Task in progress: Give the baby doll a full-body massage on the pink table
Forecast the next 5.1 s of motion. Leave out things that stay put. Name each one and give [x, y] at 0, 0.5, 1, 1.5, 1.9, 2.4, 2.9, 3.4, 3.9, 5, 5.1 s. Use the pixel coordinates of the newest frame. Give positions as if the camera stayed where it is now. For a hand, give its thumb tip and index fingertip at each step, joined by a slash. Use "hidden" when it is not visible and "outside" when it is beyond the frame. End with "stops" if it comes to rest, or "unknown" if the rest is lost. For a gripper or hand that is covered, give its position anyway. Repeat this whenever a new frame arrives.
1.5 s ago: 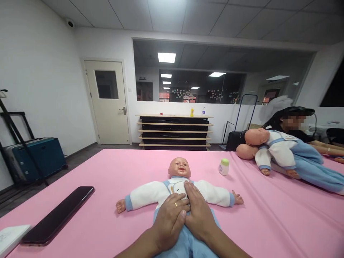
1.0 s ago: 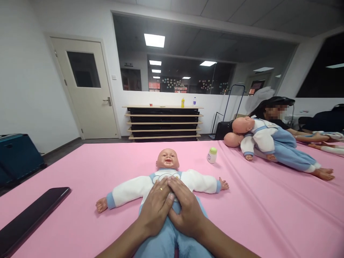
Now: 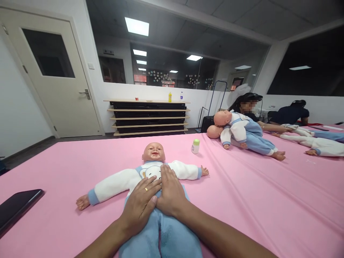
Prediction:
left hand: [156, 197]/[164, 184] [152, 185]/[149, 171] [152, 196]/[149, 174] [160, 196]/[164, 178] [148, 184]/[141, 171] [157, 196]/[158, 180] [153, 185]/[152, 172] [156, 197]/[159, 178] [149, 183]/[149, 171] [151, 184]/[151, 170] [148, 185]/[144, 170]
right hand: [156, 195]/[162, 167] [152, 197]/[147, 177] [149, 201]/[147, 173] [155, 194]/[156, 170] [149, 199]/[145, 179] [154, 189]/[158, 168] [155, 190]/[155, 172] [153, 189]/[156, 168] [152, 194]/[151, 173] [151, 196]/[148, 174] [151, 199]/[144, 178]

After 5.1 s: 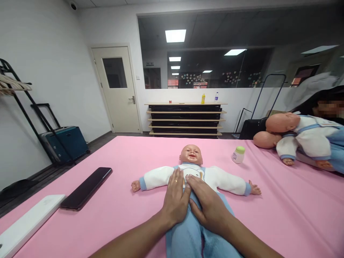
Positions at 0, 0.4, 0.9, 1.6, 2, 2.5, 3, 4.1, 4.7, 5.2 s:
left hand: [188, 186]/[184, 170] [198, 203]/[199, 178] [190, 186]/[190, 171] [195, 201]/[197, 179] [192, 190]/[193, 175] [191, 194]/[191, 174] [193, 194]/[195, 179] [190, 192]/[195, 179] [186, 184]/[185, 171] [189, 186]/[190, 174]
right hand: [193, 201]/[187, 178] [190, 198]/[190, 171] [193, 198]/[197, 173] [189, 200]/[193, 170] [195, 195]/[198, 173] [191, 197]/[189, 175] [195, 194]/[201, 171] [194, 195]/[197, 173] [193, 194]/[189, 176] [192, 190]/[192, 172]

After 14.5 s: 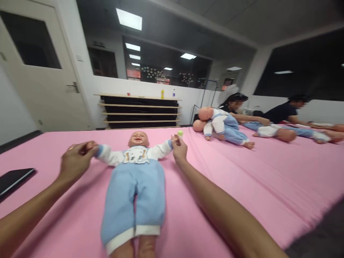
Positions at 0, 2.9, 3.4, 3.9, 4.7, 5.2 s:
baby doll in blue and white elephant outfit: [138, 169] [150, 177] [137, 170] stops
left hand: [98, 143]/[97, 140] [125, 147]/[124, 147] [108, 142]/[104, 143] [98, 181]/[95, 184] unknown

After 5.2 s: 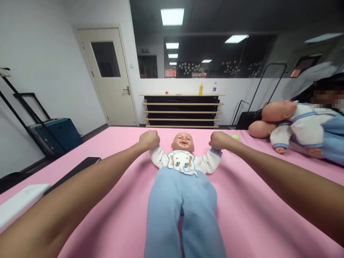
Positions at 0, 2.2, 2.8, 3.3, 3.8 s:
left hand: [158, 137]/[156, 138] [147, 138]/[142, 142] [137, 172]/[130, 175] [159, 129]/[152, 131] [169, 142]/[162, 141]
right hand: [213, 145]/[215, 146] [219, 140]/[222, 138] [233, 180]/[234, 179] [200, 135]/[202, 135] unknown

